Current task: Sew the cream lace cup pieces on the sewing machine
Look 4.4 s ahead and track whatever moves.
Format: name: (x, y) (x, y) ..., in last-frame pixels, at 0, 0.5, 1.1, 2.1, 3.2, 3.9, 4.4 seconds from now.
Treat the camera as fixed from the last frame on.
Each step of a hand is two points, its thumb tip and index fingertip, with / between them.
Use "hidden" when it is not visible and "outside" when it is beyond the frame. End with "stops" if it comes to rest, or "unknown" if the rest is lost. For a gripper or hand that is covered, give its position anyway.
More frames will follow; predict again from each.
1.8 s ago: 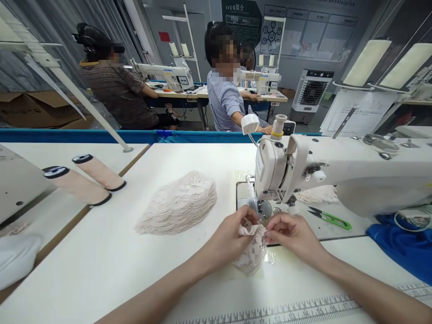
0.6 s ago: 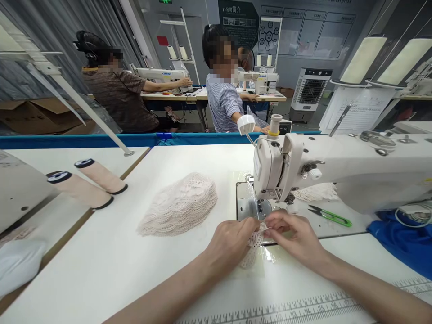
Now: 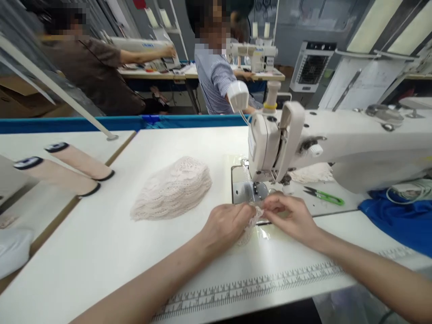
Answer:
cream lace cup piece: (252, 223) (254, 222) (254, 223) (250, 228) (247, 231) stops
left hand: (243, 213)/(251, 221) (243, 214)/(253, 221) (244, 214)/(254, 221) (245, 217)/(254, 217) (252, 218)/(260, 218) stops
right hand: (263, 213)/(260, 210) (264, 216)/(260, 210) (264, 218)/(264, 214) (269, 217)/(260, 221) stops

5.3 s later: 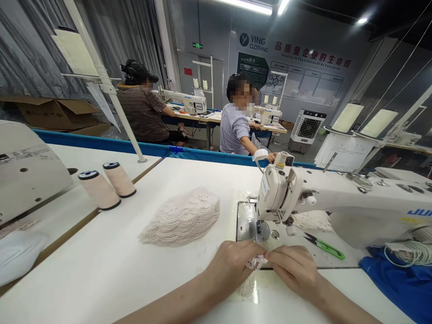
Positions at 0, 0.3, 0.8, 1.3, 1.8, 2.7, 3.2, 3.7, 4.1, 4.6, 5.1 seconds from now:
left hand: (258, 255)/(266, 256) (257, 256)/(266, 257) (257, 256)/(267, 256) (257, 257)/(266, 257) (257, 258)/(266, 258) (255, 258)/(266, 258) (253, 259)/(266, 257) (254, 260)/(265, 258) (255, 260)/(265, 259) (253, 262)/(264, 260) (252, 264)/(264, 264)

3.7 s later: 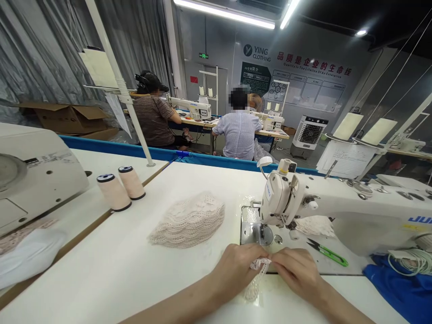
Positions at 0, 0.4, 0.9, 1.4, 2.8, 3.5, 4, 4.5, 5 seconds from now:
cream lace cup piece: (257, 272) (257, 271) (257, 273) (258, 277) (255, 280) (263, 283) (260, 243) (259, 241) (260, 239)
left hand: (258, 262)/(269, 260) (260, 262)/(269, 261) (258, 264)/(268, 262) (256, 266)/(268, 266) (263, 271)/(265, 275) (268, 259)/(269, 249) (270, 265)/(273, 250) (265, 257)/(272, 246) (265, 253)/(270, 242)
right hand: (277, 261)/(270, 262) (277, 260)/(270, 262) (277, 263)/(269, 263) (277, 265)/(269, 266) (273, 268)/(269, 274) (274, 250)/(271, 255) (278, 247)/(268, 243) (279, 250)/(271, 244) (280, 248)/(271, 238)

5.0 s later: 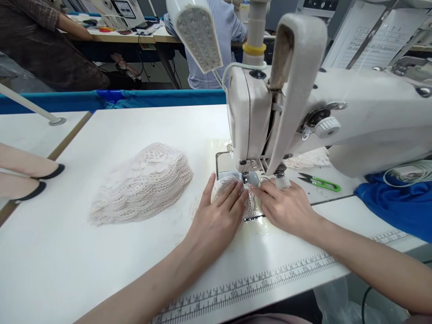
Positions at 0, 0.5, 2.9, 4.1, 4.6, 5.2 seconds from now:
cream lace cup piece: (238, 192) (239, 191) (240, 207) (239, 192) (241, 186) (240, 184)
left hand: (244, 206)/(251, 192) (245, 205)/(250, 192) (230, 222)/(236, 214) (234, 200)/(249, 191) (248, 193)/(234, 207) (246, 194)/(237, 203)

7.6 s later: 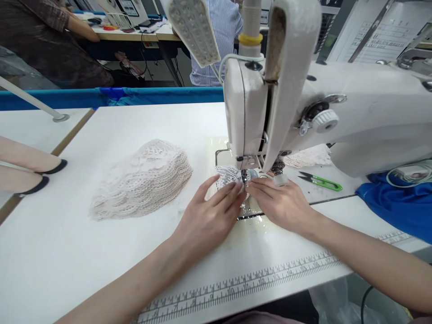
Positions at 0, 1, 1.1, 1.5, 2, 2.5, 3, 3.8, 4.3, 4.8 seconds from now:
cream lace cup piece: (233, 179) (232, 178) (232, 178) (231, 176) (229, 173) (229, 171) (233, 183) (246, 193) (251, 190) (251, 190)
left hand: (240, 205)/(250, 194) (242, 207)/(248, 190) (243, 207)/(249, 191) (242, 207)/(247, 191) (243, 205)/(247, 187) (243, 204)/(248, 185) (231, 190)/(237, 178) (228, 196)/(248, 186) (233, 200)/(250, 194) (235, 201)/(250, 194)
right hand: (261, 192)/(247, 190) (262, 191)/(248, 188) (263, 191)/(248, 189) (263, 190)/(248, 187) (263, 189)/(248, 184) (263, 188)/(251, 186) (257, 197)/(244, 198) (265, 197)/(249, 196) (260, 191)/(258, 193) (261, 190)/(254, 185)

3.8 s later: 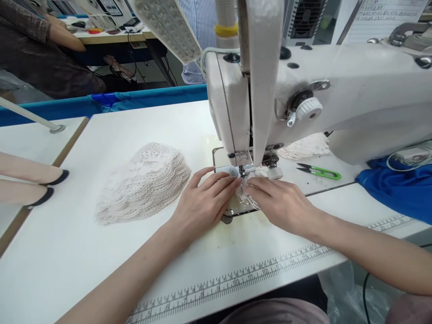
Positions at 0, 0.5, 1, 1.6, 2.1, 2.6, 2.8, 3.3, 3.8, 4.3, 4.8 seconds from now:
cream lace cup piece: (244, 189) (249, 185) (250, 186) (251, 182) (249, 182) (250, 180) (250, 180) (249, 177) (249, 176) (244, 177) (241, 179)
left hand: (228, 193)/(246, 182) (233, 197)/(249, 189) (234, 198)/(249, 190) (237, 200)/(249, 199) (236, 199)/(249, 196) (236, 196)/(247, 194) (236, 197)/(246, 195) (237, 194)/(246, 186) (240, 179)/(245, 177) stops
right hand: (263, 191)/(249, 192) (259, 186)/(257, 188) (260, 185)/(252, 181) (265, 186)/(254, 192) (265, 185)/(254, 190) (266, 186)/(250, 190) (264, 188)/(253, 195) (258, 187)/(251, 187) (259, 172)/(252, 174) (256, 172)/(250, 173) (260, 170)/(248, 171)

